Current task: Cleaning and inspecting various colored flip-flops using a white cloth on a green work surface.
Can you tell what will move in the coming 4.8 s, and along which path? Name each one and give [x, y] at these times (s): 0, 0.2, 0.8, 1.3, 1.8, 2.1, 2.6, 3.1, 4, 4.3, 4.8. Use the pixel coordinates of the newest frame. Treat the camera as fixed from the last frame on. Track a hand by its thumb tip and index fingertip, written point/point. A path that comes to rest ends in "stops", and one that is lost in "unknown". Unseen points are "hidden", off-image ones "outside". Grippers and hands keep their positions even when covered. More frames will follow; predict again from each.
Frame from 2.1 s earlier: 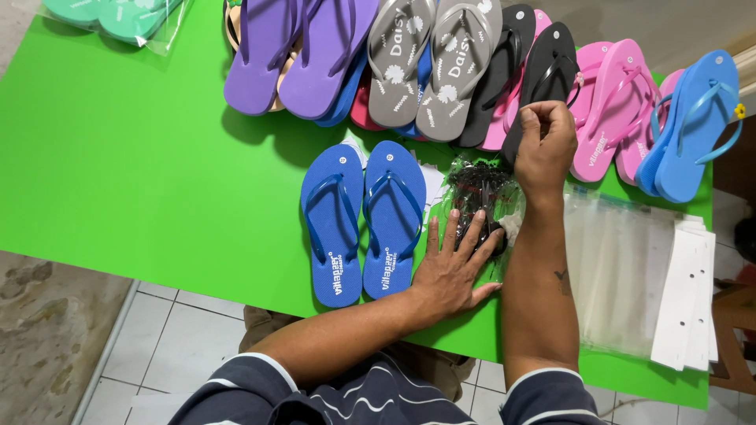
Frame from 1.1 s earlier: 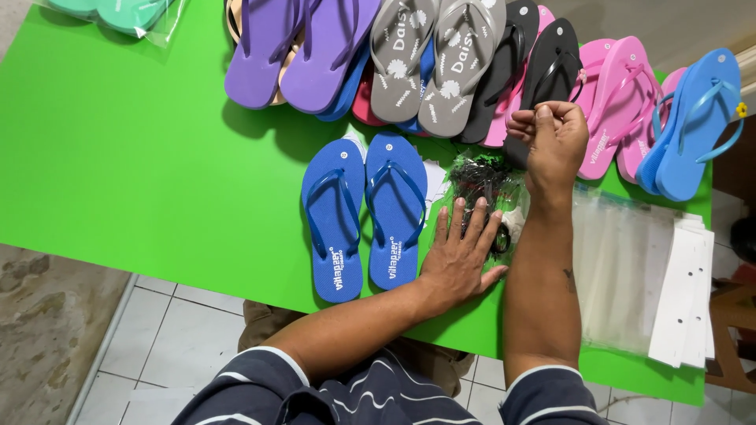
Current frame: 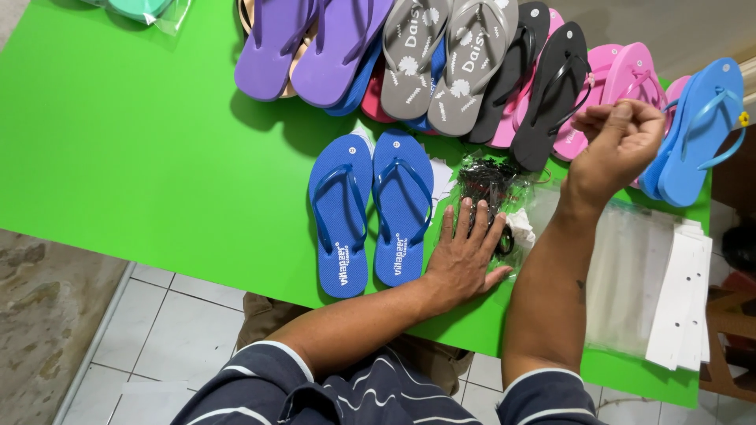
thin black plastic tie: [608, 107] [606, 108] [543, 116] [592, 107] [667, 117] [684, 129] [500, 159] [471, 186] [450, 190] [387, 195] [373, 196]
left hand: [511, 270]/[502, 215] [511, 270]/[502, 215] [512, 270]/[504, 215] [512, 270]/[505, 216] [536, 302]/[537, 239] [472, 324]/[472, 278] [340, 228]/[307, 194] [347, 229]/[315, 193] [356, 221]/[347, 198] [362, 202]/[357, 182] [369, 202]/[367, 194]
right hand: [631, 103]/[623, 106] [626, 104]/[620, 106] [554, 113]/[548, 116] [607, 101]/[602, 107] [682, 123]/[681, 126] [697, 133]/[691, 136] [516, 155]/[515, 153] [481, 186]/[486, 175] [458, 194]/[456, 182] [397, 198]/[388, 188] [385, 198]/[384, 174]

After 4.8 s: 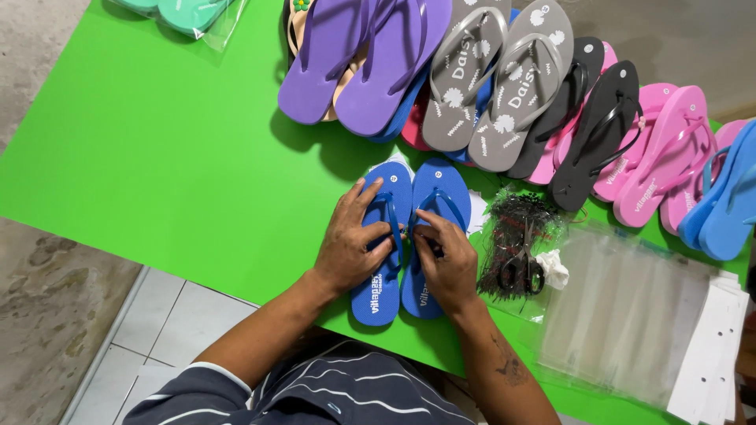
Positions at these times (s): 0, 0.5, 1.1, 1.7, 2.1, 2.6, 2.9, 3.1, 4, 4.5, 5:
thin black plastic tie: [404, 230] [405, 245] [409, 258] [409, 262] [413, 258] [414, 250] [412, 249] [416, 255] [415, 241] stops
left hand: [399, 235]/[398, 227] [384, 226]/[380, 224] [390, 224]/[386, 223] [384, 238]/[381, 235] [393, 228]/[389, 225] [403, 229]/[400, 225] [393, 226]/[392, 223] [399, 229]/[399, 227] [410, 236]/[412, 233] stops
right hand: [416, 233]/[418, 211] [430, 249]/[427, 230] [428, 264]/[441, 252] [438, 260]/[447, 253] [441, 257]/[449, 260] [439, 234]/[435, 230] [444, 242]/[437, 237] [449, 250]/[438, 241] [420, 245]/[424, 238] stops

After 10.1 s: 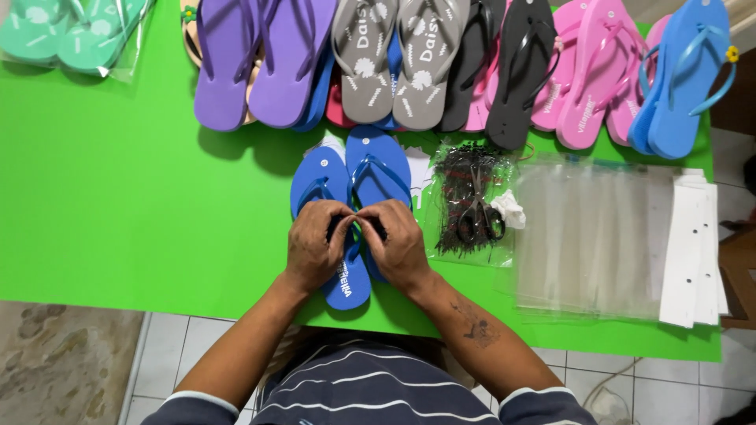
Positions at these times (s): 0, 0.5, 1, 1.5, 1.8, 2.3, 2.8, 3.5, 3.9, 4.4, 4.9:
royal blue flip-flop: [331, 228] [334, 226] [330, 230] [328, 236] [332, 233] [333, 236] [333, 244] [315, 237] [309, 238] stops
royal blue flip-flop: [382, 202] [384, 202] [379, 205] [378, 215] [383, 213] [386, 215] [383, 219] [378, 236] [363, 227] stops
left hand: [353, 215]/[350, 214] [359, 214]/[353, 214] [353, 216]/[348, 215] [354, 219]/[348, 221] [353, 217]/[351, 218] [357, 218]/[354, 219] [322, 220]/[308, 206] [283, 218]/[273, 201] [295, 223]/[276, 206] [336, 267]/[325, 254] [352, 273]/[344, 265]
right hand: [358, 216]/[361, 217] [363, 217]/[361, 216] [358, 218]/[360, 218] [358, 223]/[358, 224] [361, 219]/[361, 221] [362, 221]/[362, 222] [399, 196]/[429, 172] [399, 221]/[400, 213] [383, 215]/[385, 206] [372, 278]/[405, 239] [355, 296]/[373, 259]

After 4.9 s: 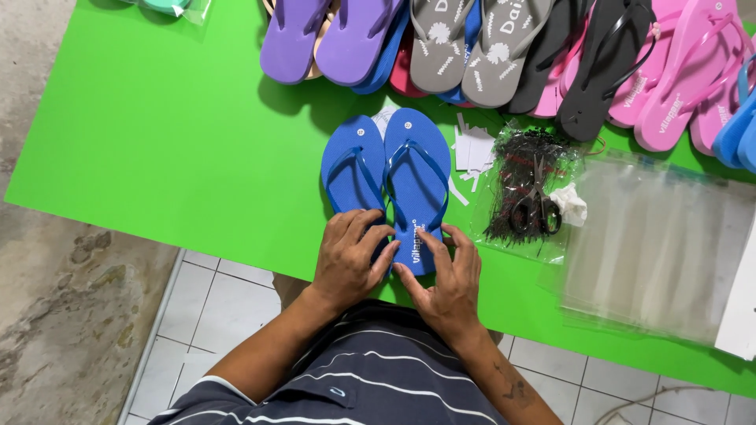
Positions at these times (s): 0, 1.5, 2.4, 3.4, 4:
royal blue flip-flop: [357, 196] [378, 193] [366, 190] [393, 30] outside
royal blue flip-flop: [417, 190] [432, 194] [424, 190] [482, 36] outside
left hand: [398, 241]/[391, 232] [403, 250]/[393, 221] [399, 176]/[378, 193] [441, 13]/[417, 47] outside
right hand: [397, 265]/[421, 230] [401, 284]/[418, 251] [518, 261]/[522, 253] stops

